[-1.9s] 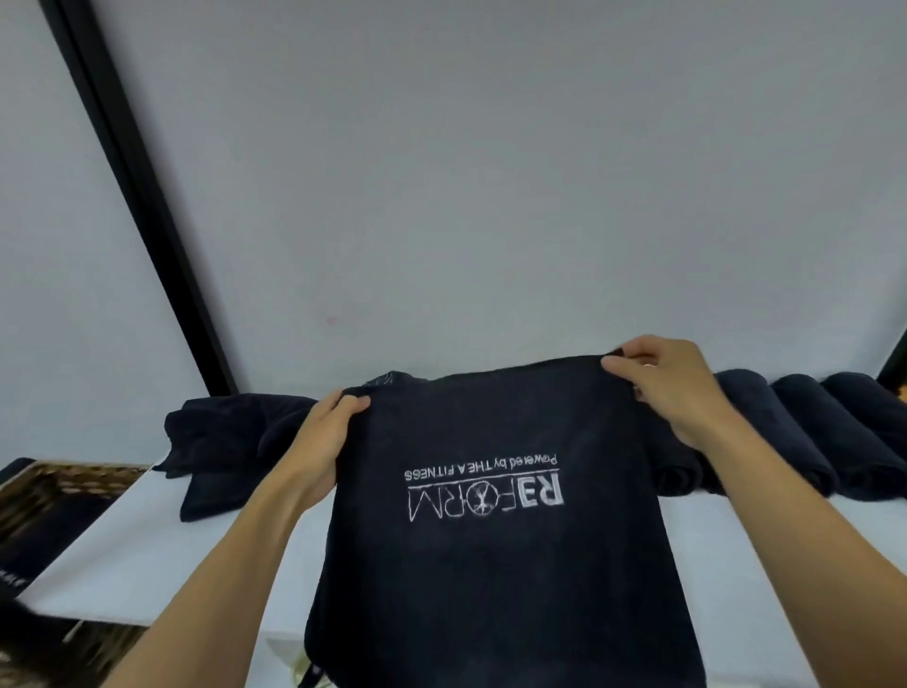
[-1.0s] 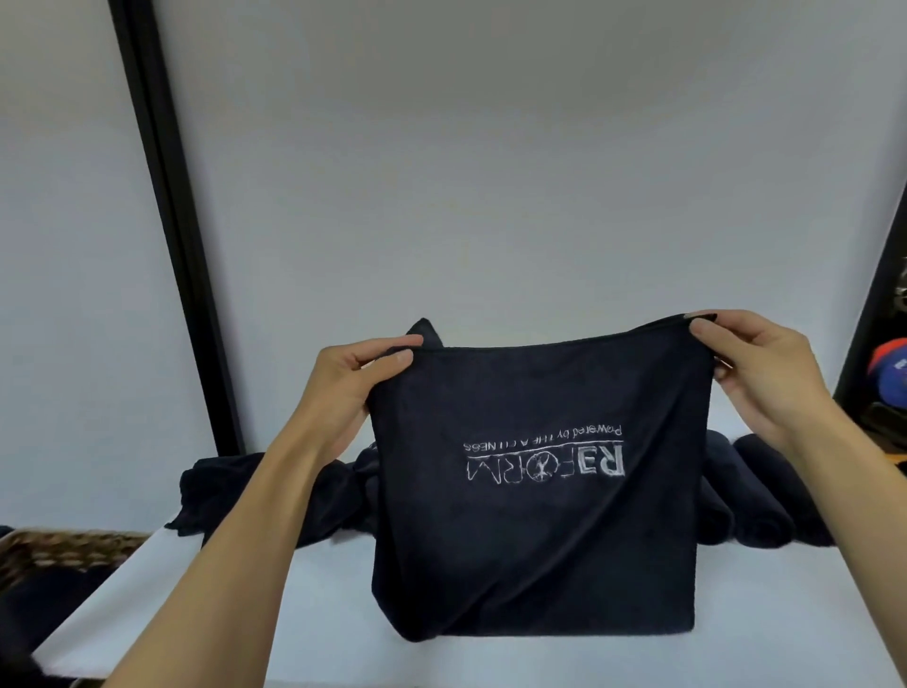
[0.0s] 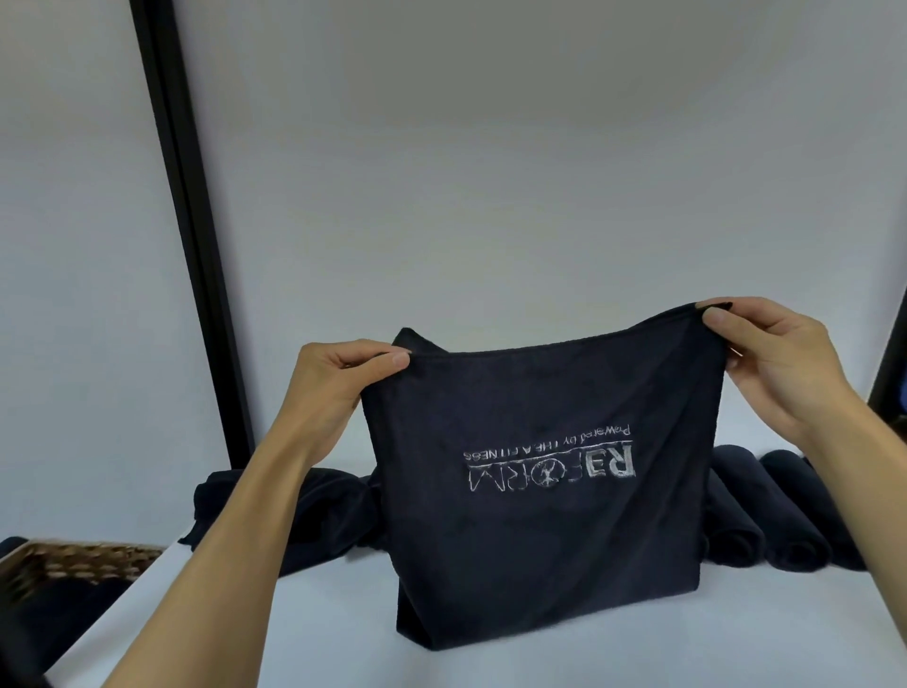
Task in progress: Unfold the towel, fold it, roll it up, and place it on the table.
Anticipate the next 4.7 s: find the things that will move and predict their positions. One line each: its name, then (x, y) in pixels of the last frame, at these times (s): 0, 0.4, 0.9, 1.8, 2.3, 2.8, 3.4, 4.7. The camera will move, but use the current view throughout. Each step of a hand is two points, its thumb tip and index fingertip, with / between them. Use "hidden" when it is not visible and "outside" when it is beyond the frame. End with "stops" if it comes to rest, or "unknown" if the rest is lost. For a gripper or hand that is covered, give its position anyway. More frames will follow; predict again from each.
dark navy towel with white logo: (546, 479) (541, 473) (540, 403) (529, 605) (536, 571) (547, 574) (546, 575) (522, 600)
dark navy towel with white logo: (347, 511) (347, 511) (347, 511) (347, 511) (347, 511) (388, 478) (328, 484) (338, 511)
left hand: (402, 358)/(409, 352) (412, 336)/(412, 338) (428, 290)/(411, 293) (409, 630)/(390, 624) (455, 481)/(454, 485) (456, 484)/(447, 499) (422, 500)/(410, 503) outside
right hand: (720, 321)/(704, 310) (706, 302)/(691, 300) (676, 246)/(673, 246) (742, 631)/(735, 627) (636, 497)/(633, 496) (469, 532)/(471, 505) (477, 524)/(497, 501) outside

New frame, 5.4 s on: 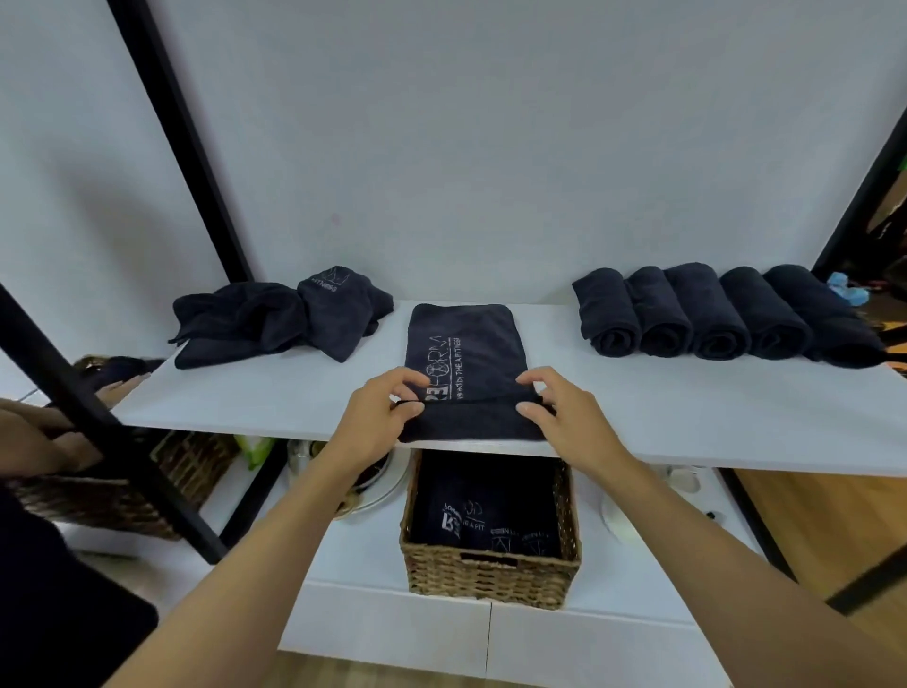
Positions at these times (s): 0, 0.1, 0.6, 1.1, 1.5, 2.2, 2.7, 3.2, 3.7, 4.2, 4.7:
dark navy towel with white logo: (469, 372) (468, 369) (463, 363) (453, 354) (448, 348) (439, 333) (451, 323) (461, 308) (452, 292) (437, 289) (498, 287)
left hand: (416, 402)/(428, 390) (413, 402)/(425, 398) (424, 437)/(431, 419) (423, 384)/(435, 385) (438, 395)/(436, 386) (443, 361)/(418, 369) (450, 370)/(441, 351) (456, 328)/(446, 326) (457, 310)/(444, 308) (449, 292)/(439, 290) (510, 305)/(504, 285)
right hand: (519, 405)/(513, 386) (515, 401)/(507, 393) (506, 422)/(504, 408) (501, 393)/(499, 389) (487, 381)/(483, 376) (473, 362)/(470, 354) (470, 335)/(467, 342) (465, 322)/(461, 321) (457, 314)/(456, 307) (451, 317)/(460, 297) (510, 288)/(515, 287)

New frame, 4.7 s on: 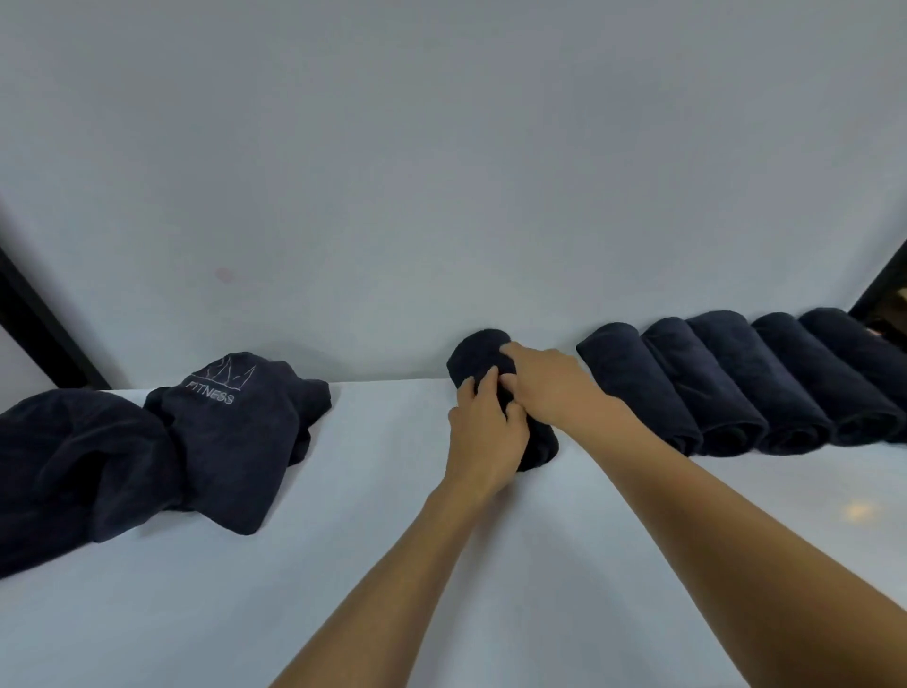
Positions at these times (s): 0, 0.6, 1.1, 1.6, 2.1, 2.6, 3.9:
dark navy towel with white logo: (503, 394) (580, 395) (575, 414) stops
dark navy towel with white logo: (213, 447) (213, 447) (213, 429) (227, 423) (269, 387) (509, 301) outside
left hand: (511, 402)/(494, 364) (616, 421)/(590, 380) (255, 503)/(236, 505) (146, 262)/(165, 250) outside outside unknown
right hand: (504, 370)/(507, 361) (592, 370)/(588, 367) (275, 496)/(277, 487) (167, 266)/(191, 273) (270, 101)/(247, 74) outside unknown

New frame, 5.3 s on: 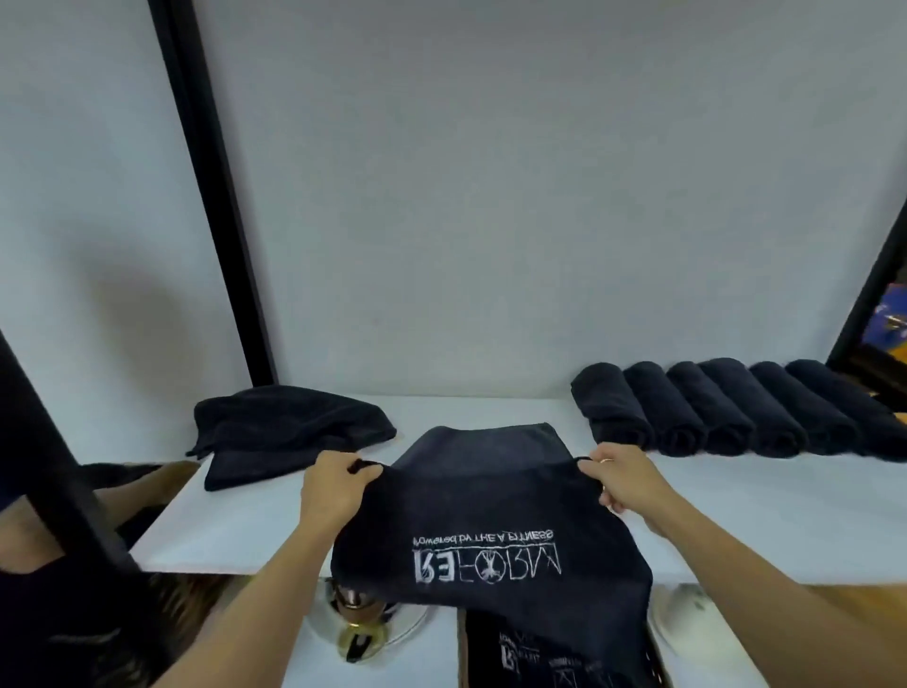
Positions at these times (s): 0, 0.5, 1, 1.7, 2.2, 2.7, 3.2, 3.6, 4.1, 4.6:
dark navy towel with white logo: (493, 539) (480, 518) (473, 506) (482, 494) (510, 511) (499, 491) (494, 489) (493, 480) (496, 460) (478, 315)
left hand: (376, 460)/(365, 482) (377, 417)/(369, 435) (383, 391)/(375, 396) (425, 422)/(420, 418) (457, 427)/(440, 429) (436, 387)/(436, 389) (430, 406)/(432, 400) (421, 371)/(416, 376) (382, 338)/(378, 347) (344, 202)/(343, 208)
right hand: (584, 458)/(590, 469) (542, 415)/(551, 420) (546, 396)/(548, 393) (536, 365)/(552, 359) (582, 401)/(597, 383) (573, 386)/(587, 378) (563, 381)/(575, 376) (563, 373)/(573, 372) (576, 325)/(573, 326) (607, 198)/(607, 195)

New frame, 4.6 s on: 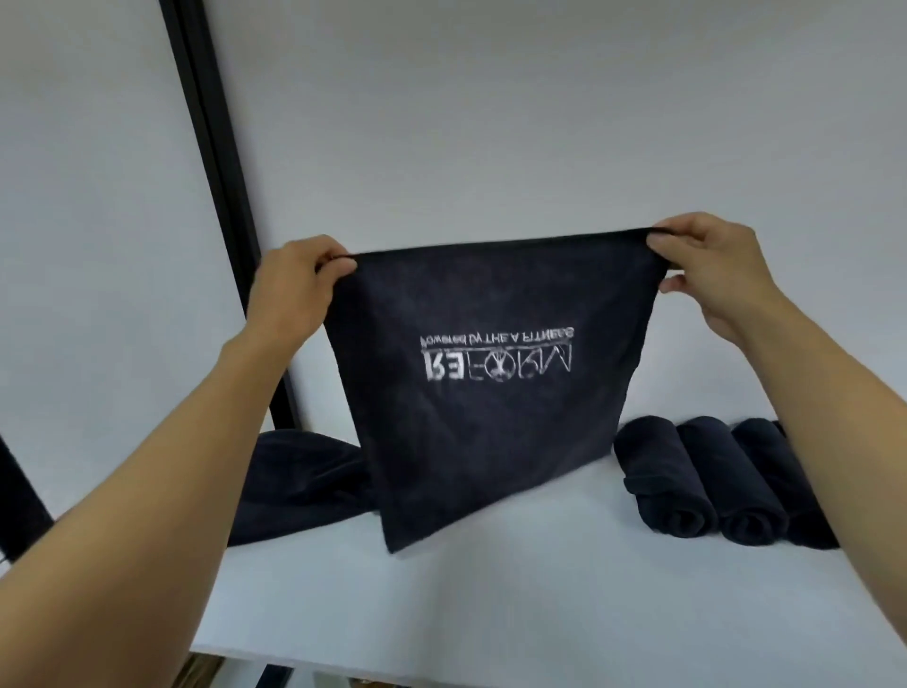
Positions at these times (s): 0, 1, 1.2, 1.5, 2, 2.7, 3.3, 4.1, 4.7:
dark navy towel with white logo: (493, 372) (483, 587) (490, 541) (498, 540) (493, 541) (534, 610) (514, 588) (495, 595) (504, 576)
left hand: (345, 249)/(346, 254) (329, 521)/(344, 517) (368, 452)/(372, 451) (398, 458)/(397, 454) (492, 546)/(487, 488) (452, 494)/(461, 481) (502, 616)/(491, 587) (464, 624)/(462, 643) (453, 601)/(444, 600)
right hand: (651, 235)/(650, 232) (676, 556)/(673, 560) (639, 480)/(639, 480) (625, 482)/(624, 475) (536, 500)/(549, 489) (587, 635)/(603, 592) (572, 616)/(594, 577) outside/(528, 602) (574, 635)/(557, 588)

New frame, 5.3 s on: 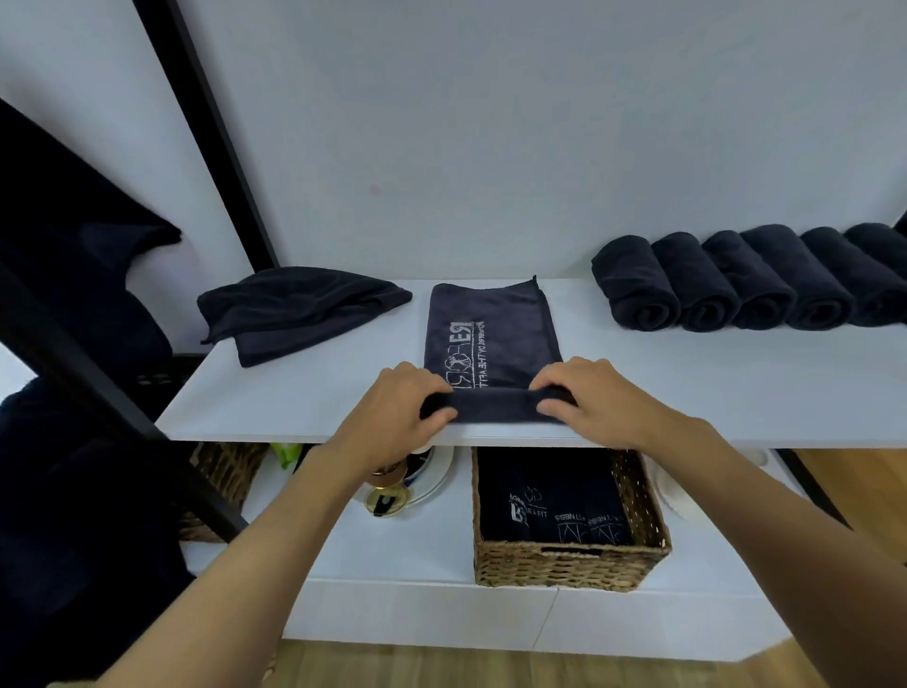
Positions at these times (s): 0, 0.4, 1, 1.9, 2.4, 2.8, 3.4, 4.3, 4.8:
dark navy towel with white logo: (493, 355) (491, 345) (492, 331) (489, 306) (483, 296) (468, 288) (468, 271) (604, 283) (590, 260)
left hand: (455, 408)/(452, 393) (449, 363)/(449, 365) (456, 352)/(442, 363) (486, 337)/(469, 318) (484, 309)/(471, 299) (479, 283)/(474, 291) (455, 250)/(450, 256) (590, 266)/(594, 276) (455, 267)/(455, 266)
right hand: (536, 401)/(528, 391) (526, 398)/(526, 377) (513, 378)/(506, 351) (489, 318)/(490, 319) (487, 303)/(484, 300) (478, 297)/(479, 284) (472, 285)/(474, 263) (597, 260)/(598, 268) (472, 251)/(465, 246)

